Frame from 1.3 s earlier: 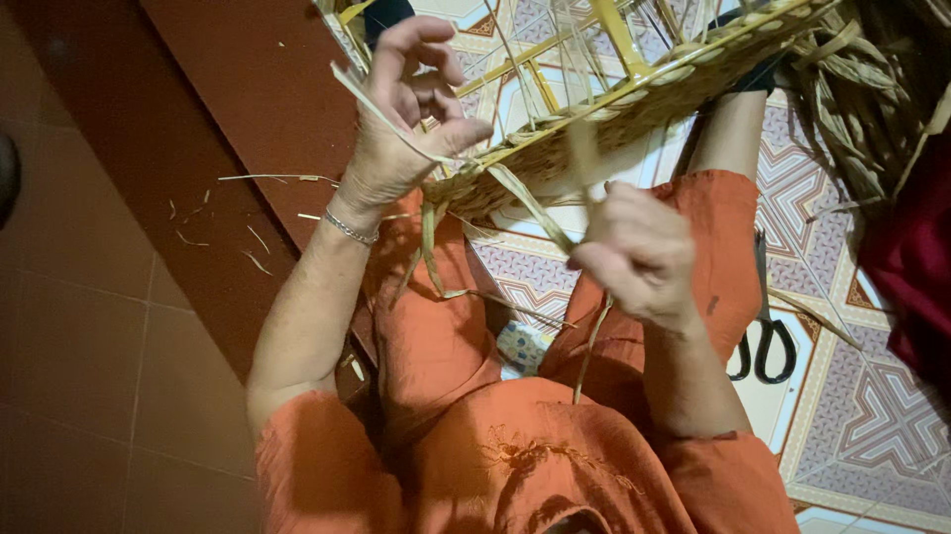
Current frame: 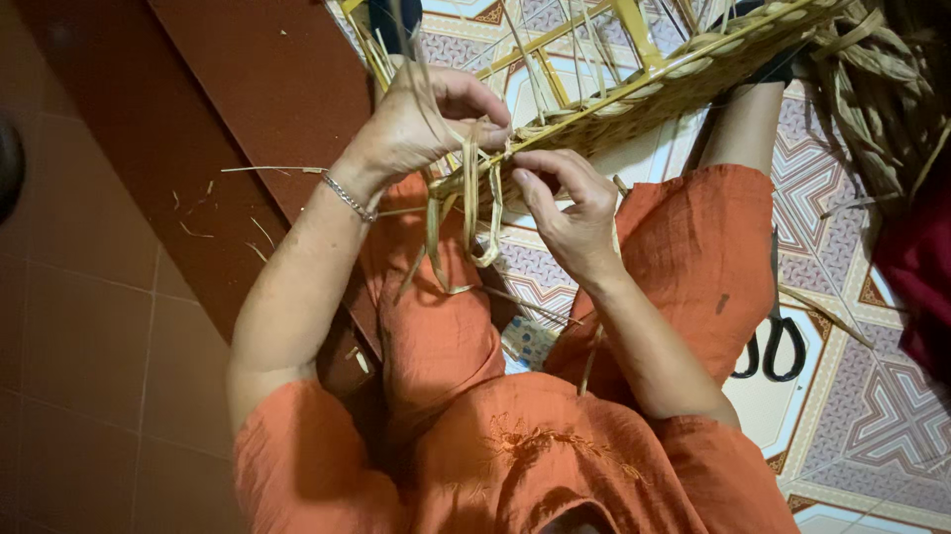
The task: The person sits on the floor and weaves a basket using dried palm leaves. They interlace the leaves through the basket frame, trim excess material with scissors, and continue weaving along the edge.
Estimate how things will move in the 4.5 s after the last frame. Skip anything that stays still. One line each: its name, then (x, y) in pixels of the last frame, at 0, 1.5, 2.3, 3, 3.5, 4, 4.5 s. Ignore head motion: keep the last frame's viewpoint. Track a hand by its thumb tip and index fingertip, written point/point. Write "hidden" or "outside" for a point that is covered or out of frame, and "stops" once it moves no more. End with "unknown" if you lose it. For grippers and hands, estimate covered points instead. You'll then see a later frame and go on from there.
dried palm leaf weaving strand: (475, 223) (551, 185) (553, 176) (547, 189) (507, 150) (488, 111) (498, 131)
left hand: (505, 136)/(504, 116) (463, 199)/(492, 115) (496, 149)/(490, 142) (453, 152)/(482, 142) (484, 123)/(470, 92) (515, 106)/(499, 87) (518, 142)/(519, 125)
right hand: (520, 174)/(523, 158) (574, 208)/(589, 174) (603, 205)/(599, 195) (583, 227)/(580, 225) (530, 176)/(536, 202) (537, 154)/(553, 150) (528, 155)/(546, 154)

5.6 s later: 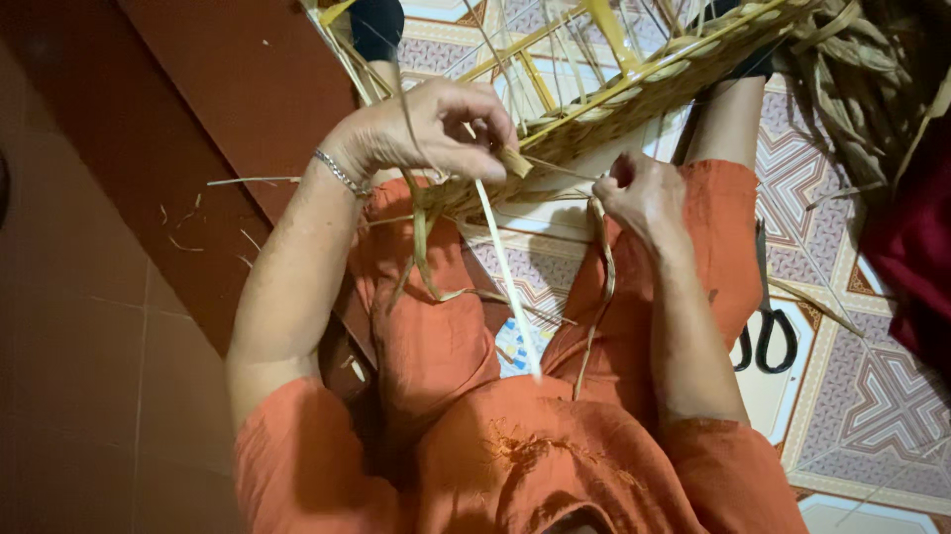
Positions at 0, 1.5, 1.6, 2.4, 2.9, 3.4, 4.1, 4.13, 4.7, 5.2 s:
dried palm leaf weaving strand: (542, 165) (550, 166) (557, 174) (531, 165) (488, 130) (495, 137) (513, 135) (513, 135) (515, 137) (582, 169)
left hand: (495, 179)/(505, 154) (492, 110)/(486, 116) (491, 113)/(493, 111) (518, 137)/(505, 93) (488, 100)/(483, 89) (511, 138)/(506, 121) (510, 130)/(504, 97) (511, 130)/(504, 95) (477, 150)/(499, 85) (492, 156)/(500, 134)
right hand: (608, 177)/(616, 177) (583, 178)/(589, 184) (607, 189)/(602, 172) (542, 212)/(568, 239) (543, 156)/(554, 144) (526, 153)/(540, 155) (525, 152)/(538, 145) (524, 154)/(538, 145) (554, 170)/(556, 168) (661, 184)/(669, 182)

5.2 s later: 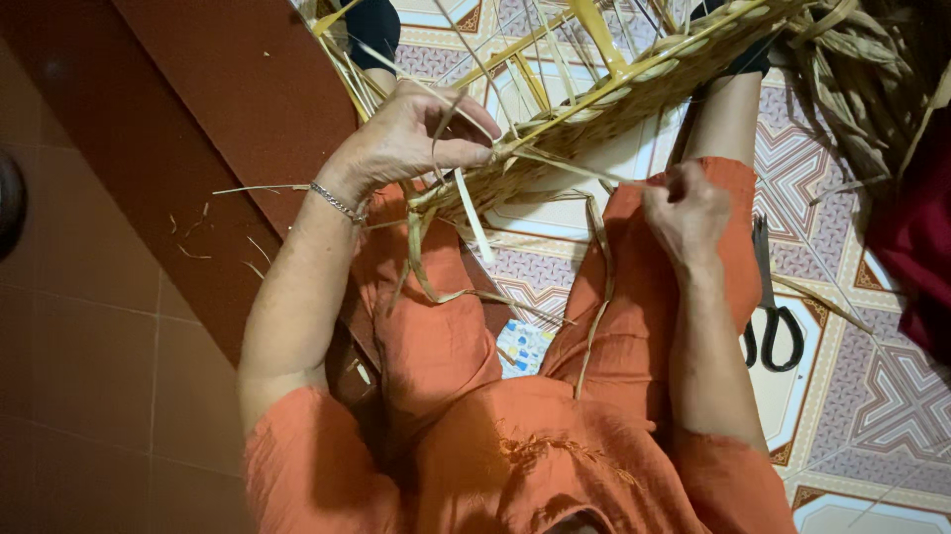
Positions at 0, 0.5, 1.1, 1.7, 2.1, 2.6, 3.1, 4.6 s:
dried palm leaf weaving strand: (580, 169) (528, 151) (512, 151) (526, 154) (527, 154) (517, 149) (547, 165) (507, 102)
left hand: (485, 159)/(493, 137) (491, 154)/(491, 137) (484, 158)/(488, 146) (469, 151)/(494, 142) (483, 153)/(503, 134) (495, 138)/(493, 134) (486, 127)/(487, 115) (481, 76)/(482, 83)
right hand: (659, 182)/(667, 180) (514, 171)/(538, 149) (506, 153)/(514, 146) (506, 154)/(544, 140) (507, 155)/(537, 143) (532, 157)/(544, 148) (599, 184)/(593, 172) (547, 144)/(559, 139)

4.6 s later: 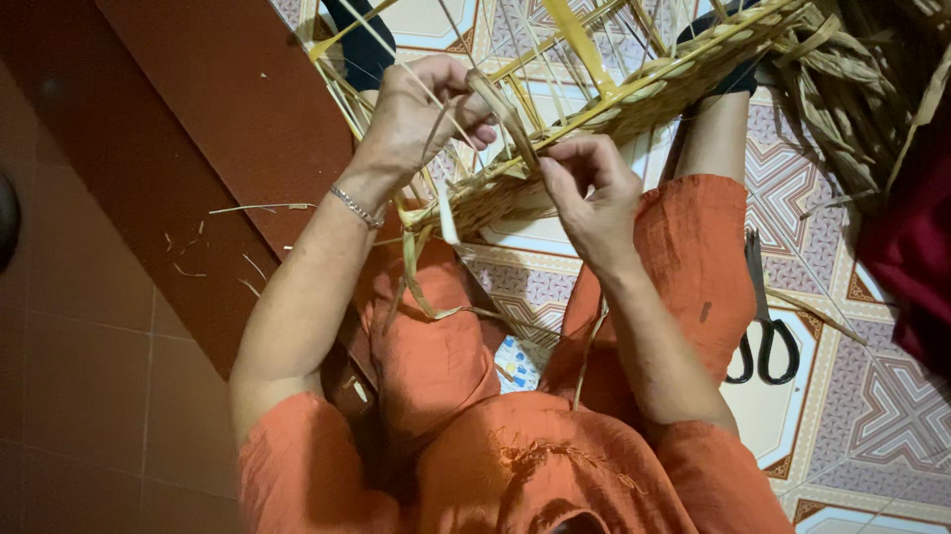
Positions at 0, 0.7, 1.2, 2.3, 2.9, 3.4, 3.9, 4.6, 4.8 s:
dried palm leaf weaving strand: (508, 119) (526, 134) (495, 145) (563, 148) (569, 191) (521, 161) (512, 136) (511, 131) (539, 154)
left hand: (484, 93)/(485, 101) (528, 145)/(521, 123) (518, 139)/(527, 139) (522, 117)/(526, 131) (521, 124)/(522, 89) (506, 143)/(519, 138) (519, 129)/(514, 108) (527, 142)/(528, 129) (518, 135)/(526, 129)
right hand: (547, 158)/(559, 154) (539, 156)/(549, 156) (549, 163)/(550, 168) (584, 147)/(611, 153) (582, 209)/(586, 215) (553, 146)/(549, 170) (544, 164)/(547, 156) (543, 166)/(548, 164) (577, 176)/(581, 182)

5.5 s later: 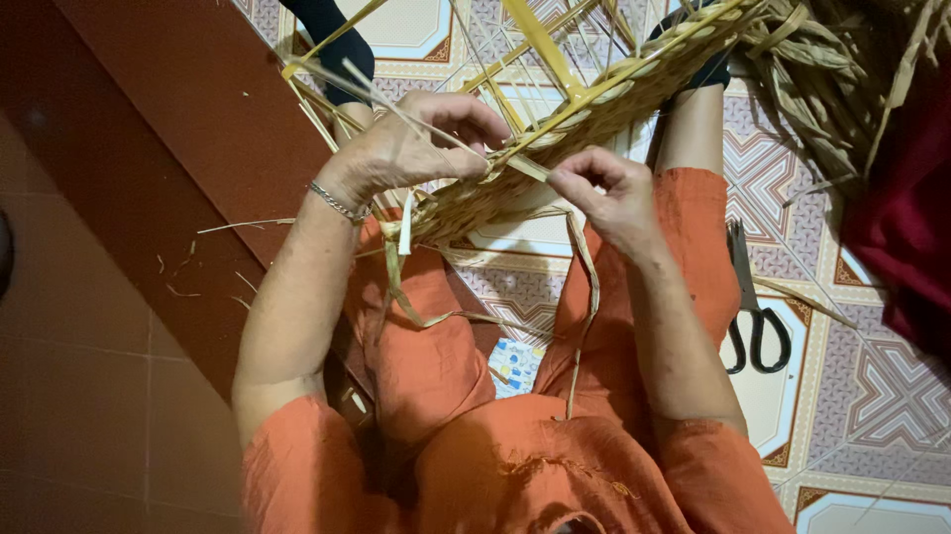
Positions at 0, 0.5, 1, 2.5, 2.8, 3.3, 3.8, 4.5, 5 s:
dried palm leaf weaving strand: (530, 168) (530, 181) (509, 143) (493, 127) (561, 156) (594, 165) (496, 74) (488, 71) (481, 73)
left hand: (482, 169)/(504, 140) (490, 129)/(496, 89) (504, 125)/(500, 117) (516, 132)/(521, 120) (499, 151)/(525, 140) (504, 126)/(515, 117) (506, 126)/(514, 116) (501, 105)/(506, 98) (499, 110)/(505, 99)
right hand: (554, 177)/(557, 168) (551, 190)/(556, 199) (526, 150)/(528, 165) (550, 153)/(554, 164) (604, 161)/(614, 169) (672, 179)/(666, 183) (580, 117)/(565, 108) (540, 137)/(565, 142) (530, 140)/(560, 142)

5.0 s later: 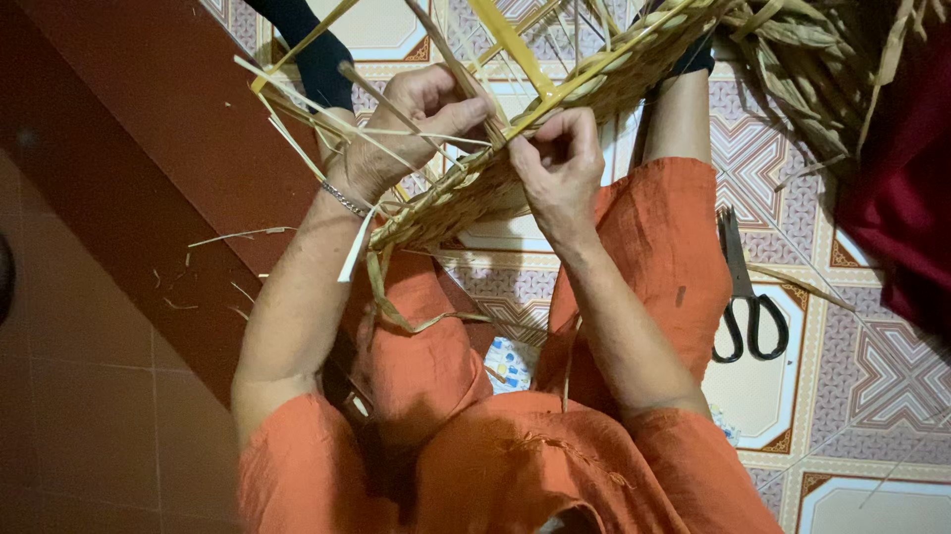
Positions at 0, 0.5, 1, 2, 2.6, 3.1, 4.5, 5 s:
dried palm leaf weaving strand: (461, 74) (480, 88) (487, 104) (487, 118) (489, 123) (548, 154) (496, 95) (500, 112)
left hand: (481, 109)/(487, 98) (470, 96)/(484, 50) (468, 82)/(478, 80) (507, 133)/(491, 104) (491, 136)/(506, 91) (491, 124)/(500, 122) (471, 96)/(495, 71) (514, 108)/(514, 89)
right hand: (515, 137)/(545, 137) (530, 140)/(551, 138) (526, 140)/(543, 144) (520, 146)/(536, 145) (518, 152)/(524, 154) (597, 171)/(598, 179) (540, 132)/(560, 130) (536, 132)/(558, 133)

